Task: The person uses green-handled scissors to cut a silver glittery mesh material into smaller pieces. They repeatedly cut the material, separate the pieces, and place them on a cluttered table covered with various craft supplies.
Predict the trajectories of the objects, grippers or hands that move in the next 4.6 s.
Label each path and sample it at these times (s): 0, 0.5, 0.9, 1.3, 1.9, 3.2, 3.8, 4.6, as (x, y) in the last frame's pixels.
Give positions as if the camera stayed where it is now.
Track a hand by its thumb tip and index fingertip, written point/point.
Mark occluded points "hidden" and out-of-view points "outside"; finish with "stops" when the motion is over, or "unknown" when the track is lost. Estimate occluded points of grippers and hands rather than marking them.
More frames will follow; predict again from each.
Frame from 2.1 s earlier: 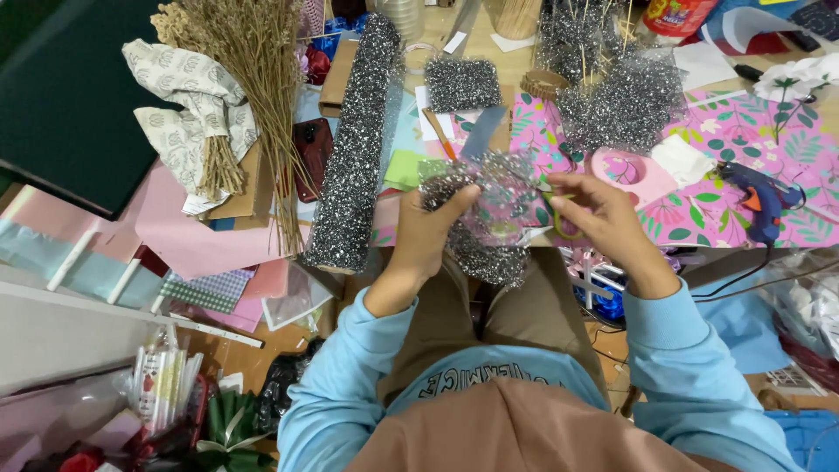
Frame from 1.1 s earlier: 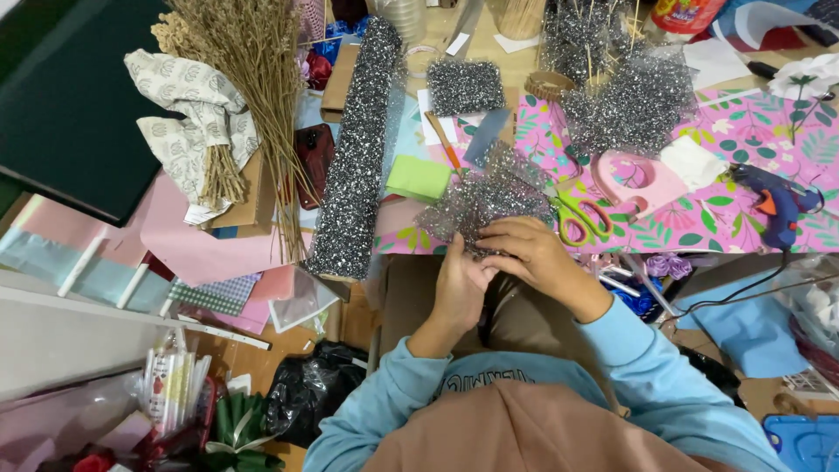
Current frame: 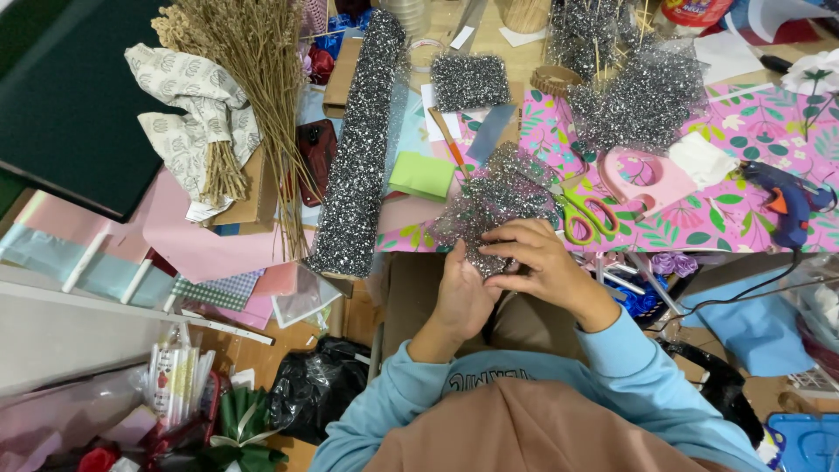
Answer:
silver glittery mesh piece: (488, 214) (488, 211) (484, 214) (469, 224) (460, 227) (496, 219) (502, 215) (504, 218)
silver glittery mesh piece: (513, 190) (514, 188) (511, 191) (507, 189) (551, 125) stops
left hand: (456, 238)/(501, 229) (474, 238)/(508, 226) (507, 266)/(496, 227) (481, 252)/(475, 231) (447, 265)/(433, 234) (485, 239)/(488, 218) (470, 240)/(490, 224) (450, 242)/(490, 223)
right hand: (483, 283)/(483, 251) (496, 262)/(486, 249) (492, 276)/(482, 257) (511, 220)/(507, 214) (641, 56)/outside (505, 245)/(504, 236) (493, 261)/(488, 256) (493, 263)/(487, 259)

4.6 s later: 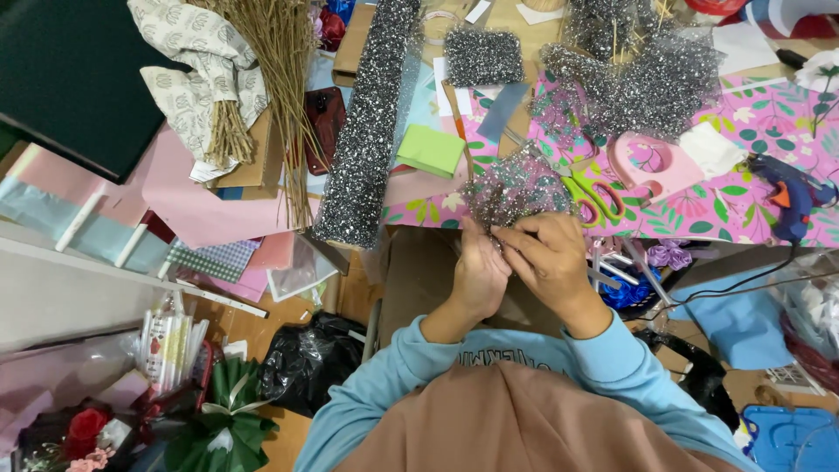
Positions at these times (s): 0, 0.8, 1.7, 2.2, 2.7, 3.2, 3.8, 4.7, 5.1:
silver glittery mesh piece: (516, 194) (518, 217) (530, 243) (536, 249) (536, 248) (537, 245) (536, 245) (519, 239) (524, 247)
left hand: (460, 216)/(500, 199) (499, 214)/(500, 201) (512, 246)/(496, 207) (517, 247)/(510, 223) (502, 236)/(493, 199) (503, 237)/(491, 197) (502, 237)/(491, 196) (493, 230)/(492, 221) (495, 225)/(496, 215)
right hand: (503, 238)/(498, 233) (549, 231)/(565, 203) (566, 233)/(577, 225) (576, 233)/(583, 229) (577, 227)/(584, 219) (578, 223)/(584, 213) (576, 225)/(579, 210) (556, 236)/(558, 231) (533, 233)/(534, 220)

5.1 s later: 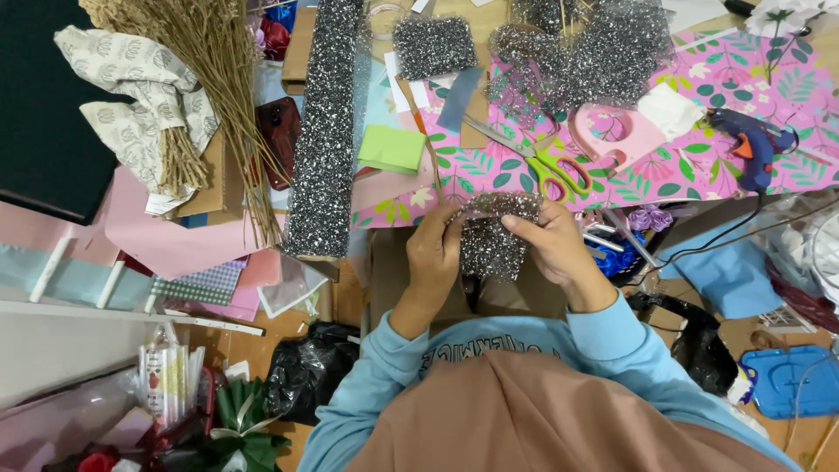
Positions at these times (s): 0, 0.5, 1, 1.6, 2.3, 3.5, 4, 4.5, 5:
green-handled scissors: (531, 159) (531, 159) (531, 159) (531, 159) (531, 159) (538, 160) (541, 158) (528, 282) (498, 259)
silver glittery mesh piece: (494, 233) (493, 234) (483, 228) (477, 173) (488, 168) (460, 205) (441, 202) (400, 172) (413, 180)
left hand: (462, 215)/(461, 206) (454, 220)/(455, 213) (451, 216)/(451, 209) (462, 177)/(452, 174) (470, 175)/(462, 164) (437, 189)/(434, 189) (411, 187)/(415, 188) (363, 164)/(372, 169) (381, 163)/(387, 164)
right hand: (502, 218)/(501, 204) (484, 244)/(492, 194) (493, 253)/(495, 236) (503, 185)/(509, 173) (515, 189)/(524, 159) (558, 180)/(562, 168) (562, 187)/(574, 166) (611, 342)/(528, 322) (586, 293)/(498, 306)

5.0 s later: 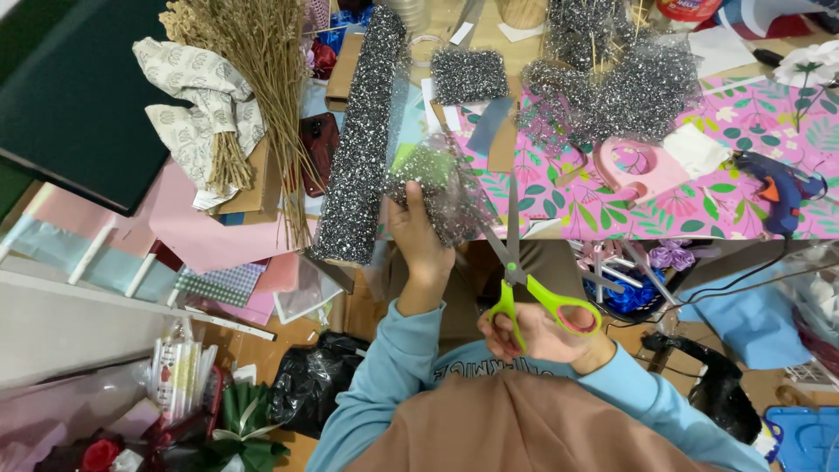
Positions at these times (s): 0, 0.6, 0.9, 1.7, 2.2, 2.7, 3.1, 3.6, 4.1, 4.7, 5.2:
green-handled scissors: (514, 274) (522, 266) (525, 271) (537, 269) (537, 255) (538, 256) (543, 250) (541, 256) (547, 255) (547, 256) (554, 238)
silver glittery mesh piece: (438, 194) (443, 193) (448, 199) (479, 206) (481, 206) (484, 208) (486, 205) (490, 204) (497, 207) (496, 209) (501, 218)
left hand: (410, 176)/(415, 178) (414, 187)/(415, 185) (416, 188)/(418, 190) (447, 187)/(448, 186) (450, 192)/(447, 178) (455, 192)/(453, 185) (456, 191)/(454, 181) (457, 188)/(455, 178) (470, 191)/(468, 187) (468, 185)/(469, 181) (478, 195)/(477, 187)
right hand: (599, 316)/(510, 323) (602, 309)/(525, 319) (602, 316)/(537, 328) (604, 320)/(545, 333) (604, 297)/(535, 314) (595, 310)/(540, 322) (590, 295)/(544, 314) (600, 304)/(549, 315) (590, 301)/(547, 316) (612, 294)/(554, 318) (611, 287)/(551, 299)

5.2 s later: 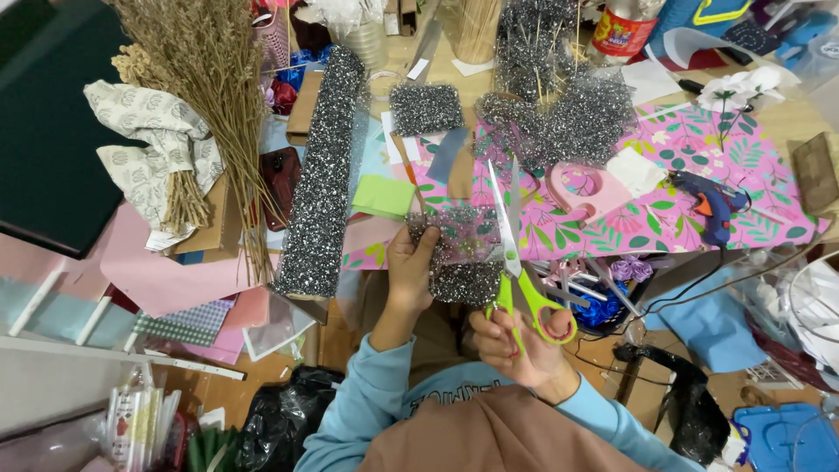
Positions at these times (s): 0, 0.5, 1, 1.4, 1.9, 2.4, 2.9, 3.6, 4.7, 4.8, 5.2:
green-handled scissors: (513, 266) (554, 246) (498, 203) (490, 207) stops
silver glittery mesh piece: (460, 249) (427, 244) (415, 167) (423, 60) (420, 116) stops
silver glittery mesh piece: (507, 136) (507, 136) (507, 136) (507, 136) (507, 136) (518, 131) (483, 86) (453, 283) (468, 303) (468, 299) (471, 288)
left hand: (435, 229)/(435, 220) (397, 227)/(397, 226) (383, 162)/(389, 165) (411, 53)/(408, 51) (435, 98)/(429, 63) (509, 123)/(497, 105) (443, 70)/(449, 67) (425, 262)/(448, 248) (452, 289)/(455, 254) (458, 289)/(462, 255) (459, 283)/(465, 260)
right hand: (565, 315)/(512, 328) (573, 301)/(539, 293) (510, 219)/(516, 203) (507, 219)/(518, 205) (510, 213)/(521, 203) (512, 212)/(525, 208) (518, 208)/(541, 170) (507, 278)/(514, 268) (494, 320)/(500, 310) (492, 291)/(498, 286) (501, 273)/(504, 270)

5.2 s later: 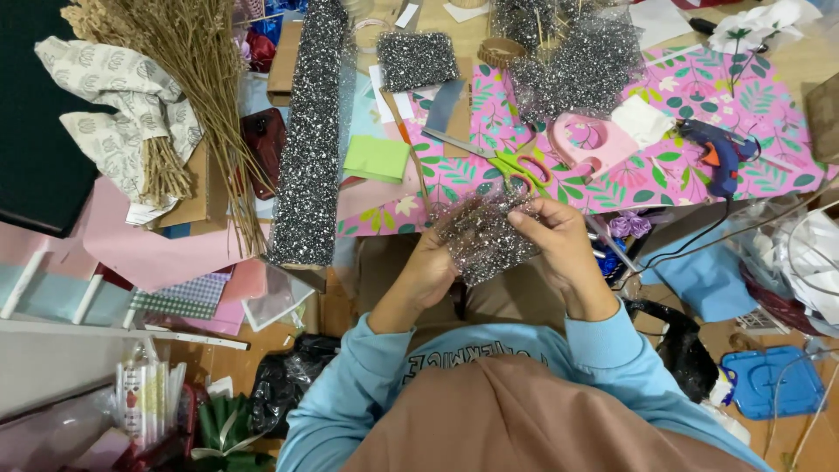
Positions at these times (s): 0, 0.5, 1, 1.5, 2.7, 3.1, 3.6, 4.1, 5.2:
silver glittery mesh piece: (485, 235) (494, 231) (489, 231) (462, 211) (485, 247) (488, 245) (493, 235) (496, 235) (479, 227)
left hand: (475, 229)/(480, 204) (464, 215)/(484, 198) (487, 231)/(488, 206) (435, 213)/(442, 195) (455, 241)/(444, 220) (448, 237)/(445, 221) (441, 231)/(448, 213) (453, 238)/(447, 221) (450, 236)/(450, 227)
right hand: (516, 217)/(518, 215) (513, 211)/(519, 210) (515, 208)/(521, 210) (485, 242)/(490, 220) (520, 227)/(529, 227) (526, 215)/(536, 212) (534, 204)/(545, 205) (534, 202)/(546, 205) (508, 235)/(514, 209)

